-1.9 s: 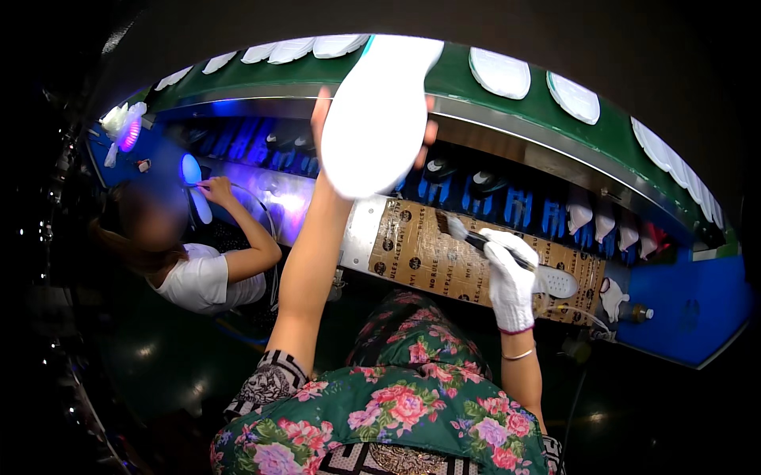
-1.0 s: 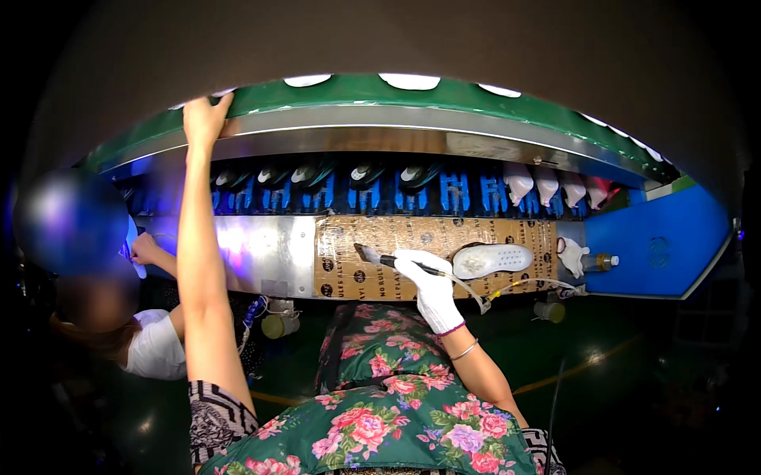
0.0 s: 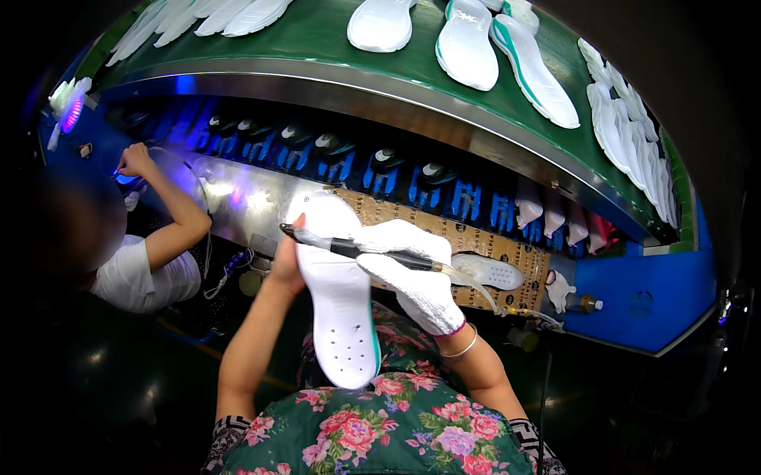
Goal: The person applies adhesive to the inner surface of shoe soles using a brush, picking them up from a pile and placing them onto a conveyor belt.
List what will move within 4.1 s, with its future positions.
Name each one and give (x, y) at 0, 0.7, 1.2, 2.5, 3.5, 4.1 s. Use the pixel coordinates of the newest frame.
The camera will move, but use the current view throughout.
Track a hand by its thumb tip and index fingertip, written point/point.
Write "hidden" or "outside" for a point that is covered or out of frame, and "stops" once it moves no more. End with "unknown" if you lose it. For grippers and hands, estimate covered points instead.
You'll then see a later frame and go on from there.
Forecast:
glue brush with feed tube: (351, 248) (381, 224) (390, 240) (331, 292) (366, 280) (328, 284)
white shoe sole with teal stripe: (337, 289) (351, 256) (359, 269) (292, 199) (313, 181) (349, 180)
left hand: (302, 211)/(331, 210) (287, 246)/(368, 230) (303, 255)/(377, 242) (236, 208)/(331, 189) (256, 143)/(345, 151) (321, 128)/(363, 150)
right hand: (363, 265)/(360, 245) (381, 241)/(386, 225) (388, 254)/(394, 239) (334, 305)/(329, 295) (341, 285)/(336, 273) (329, 300)/(317, 290)

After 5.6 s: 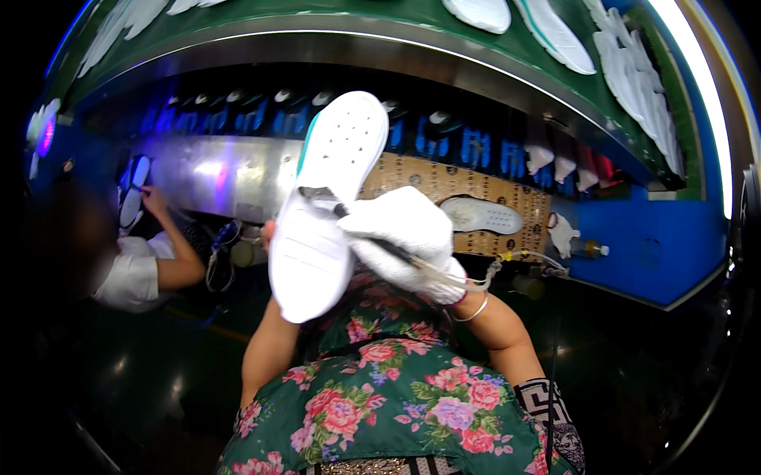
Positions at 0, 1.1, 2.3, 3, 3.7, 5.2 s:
glue brush with feed tube: (354, 222) (342, 161) (335, 193) (323, 220) (318, 216) (385, 171)
white shoe sole with teal stripe: (326, 204) (356, 164) (292, 132) (293, 123) (319, 120) (234, 157)
left hand: (258, 226)/(322, 204) (313, 189)/(367, 164) (245, 159)/(324, 111) (233, 128)/(320, 96) (231, 90)/(351, 94) (169, 222)/(275, 149)
right hand: (356, 241)/(349, 226) (347, 189)/(352, 166) (334, 219)/(334, 188) (325, 237)/(315, 221) (320, 236)/(313, 219) (407, 184)/(405, 169)

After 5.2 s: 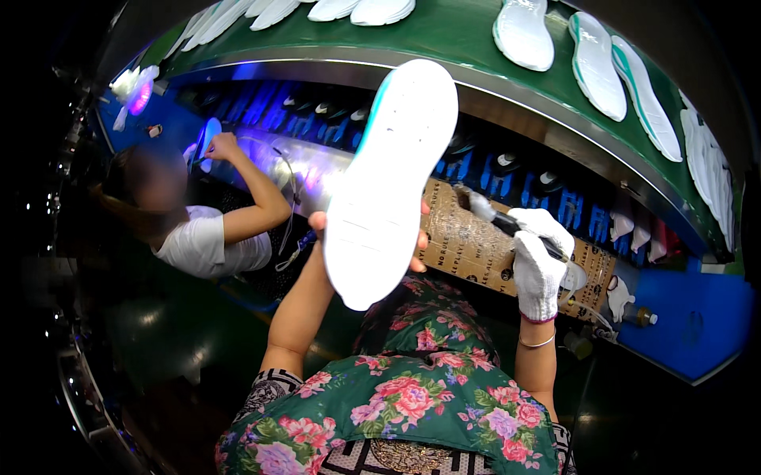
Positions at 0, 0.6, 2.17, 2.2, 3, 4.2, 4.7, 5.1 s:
glue brush with feed tube: (502, 221) (478, 239) (436, 232) (436, 229) (446, 220) (424, 244) (406, 259) (413, 253)
white shoe sole with teal stripe: (390, 180) (515, 56) stops
white shoe sole with teal stripe: (383, 9) (383, 9) (419, 273) (420, 272) (445, 241) (392, 188) (380, 177) (386, 164)
left hand: (309, 215)/(416, 181) (438, 69)/(401, 39) (367, 237)/(443, 251) (367, 242)/(450, 260) (402, 223)/(454, 215) (329, 181)/(420, 177) (315, 162)/(403, 167) (324, 146)/(404, 142)
right hand: (517, 235)/(518, 223) (483, 245)/(486, 235) (448, 240)/(448, 224) (449, 239)/(449, 222) (447, 240)/(441, 222) (420, 258)/(419, 242) (407, 277)/(400, 265) (415, 268)/(414, 260)

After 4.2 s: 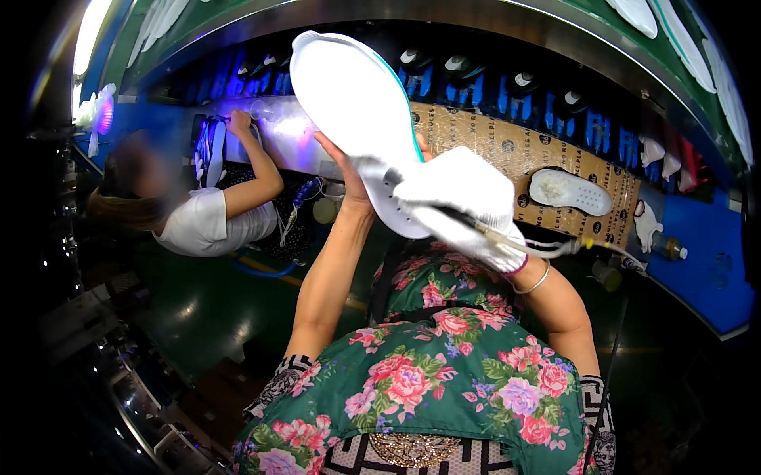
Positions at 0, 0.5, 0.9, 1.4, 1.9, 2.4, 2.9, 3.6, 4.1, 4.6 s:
glue brush with feed tube: (410, 190) (392, 211) (400, 203) (403, 195) (402, 213) (401, 207) (404, 207) (456, 151) (435, 159) (440, 121)
white shoe sole with teal stripe: (363, 131) (344, 122) (349, 105) (384, 100) (422, 106) (423, 138) (421, 131) (419, 152) (411, 151) (447, 156)
left hand: (300, 139)/(401, 111) (282, 122)/(377, 104) (285, 103)/(375, 75) (317, 67)/(421, 75) (386, 49)/(444, 77) (448, 95)/(433, 113) (450, 86)/(433, 104) (381, 130)/(424, 120) (351, 177)/(410, 130) (406, 182)/(457, 149)
right hand: (410, 207)/(403, 190) (399, 231)/(383, 222) (407, 219)/(401, 212) (406, 213)/(388, 201) (403, 229)/(389, 219) (403, 222)/(395, 206) (410, 220)/(400, 207) (447, 169)/(441, 151) (447, 184)/(442, 164) (446, 164)/(440, 131)

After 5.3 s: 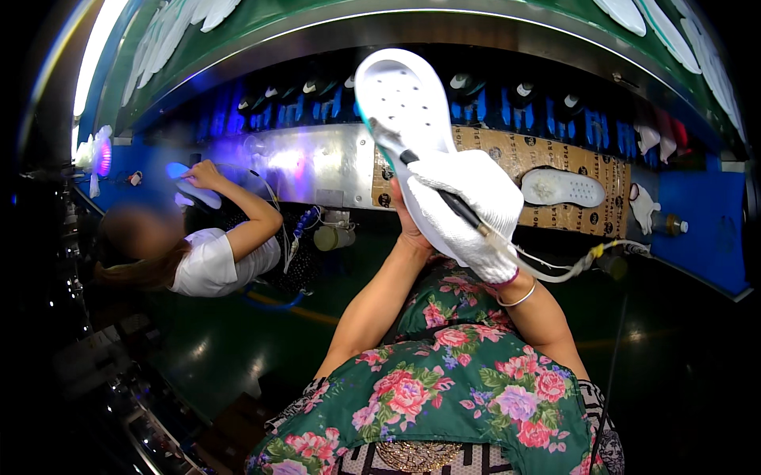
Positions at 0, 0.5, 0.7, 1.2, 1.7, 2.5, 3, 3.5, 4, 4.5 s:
glue brush with feed tube: (416, 164) (429, 164) (409, 197) (422, 200) (417, 212) (410, 214) (429, 192) (409, 200) (452, 179) (479, 166)
white shoe sole with teal stripe: (416, 152) (391, 142) (384, 134) (377, 121) (381, 141) (403, 136) (380, 127) (373, 179) (338, 190) (338, 190)
left hand: (380, 177)/(433, 149) (348, 167)/(409, 122) (347, 161)/(417, 121) (327, 144)/(419, 101) (312, 140)/(418, 107) (330, 109)/(426, 100) (341, 131)/(409, 119) (352, 179)/(379, 167) (318, 152)/(311, 139) (259, 20)/(242, 28)
right hand: (427, 193)/(427, 172) (430, 195)/(426, 177) (419, 214)/(411, 195) (423, 219)/(415, 200) (416, 234)/(411, 220) (419, 232)/(413, 220) (432, 202)/(429, 188) (409, 205)/(406, 197) (456, 180)/(456, 172) (486, 169)/(486, 157)

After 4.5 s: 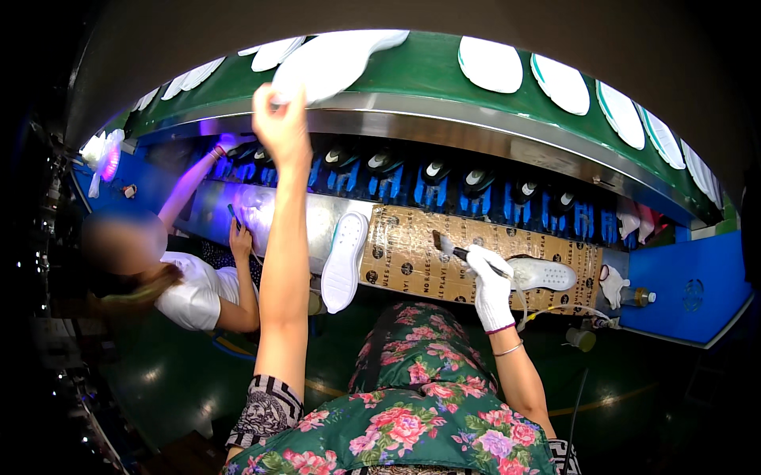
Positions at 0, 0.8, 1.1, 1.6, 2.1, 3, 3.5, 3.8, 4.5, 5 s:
glue brush with feed tube: (466, 255) (425, 265) (436, 246) (433, 259) (413, 256) (399, 292) (388, 316) (392, 315) (393, 306) (392, 303)
white shoe sole with teal stripe: (333, 62) (405, 300) (410, 274) (412, 273) (396, 255) (343, 221) (344, 213) (358, 201) (417, 212) (412, 237)
left hand: (302, 87)/(285, 89) (352, 269)/(428, 267) (349, 261)/(417, 242) (364, 255)/(418, 234) (342, 241)/(396, 218) (289, 227)/(380, 205) (289, 202)/(374, 192) (305, 183)/(390, 180) (392, 166)/(433, 187) (443, 204)/(427, 213)
right hand: (472, 258)/(473, 248) (437, 279)/(436, 260) (441, 263)/(440, 246) (435, 273)/(436, 260) (418, 278)/(411, 264) (403, 309)/(398, 301) (396, 327)/(392, 322) (396, 324)/(387, 318) (395, 319)/(385, 315) (396, 320)/(391, 305)

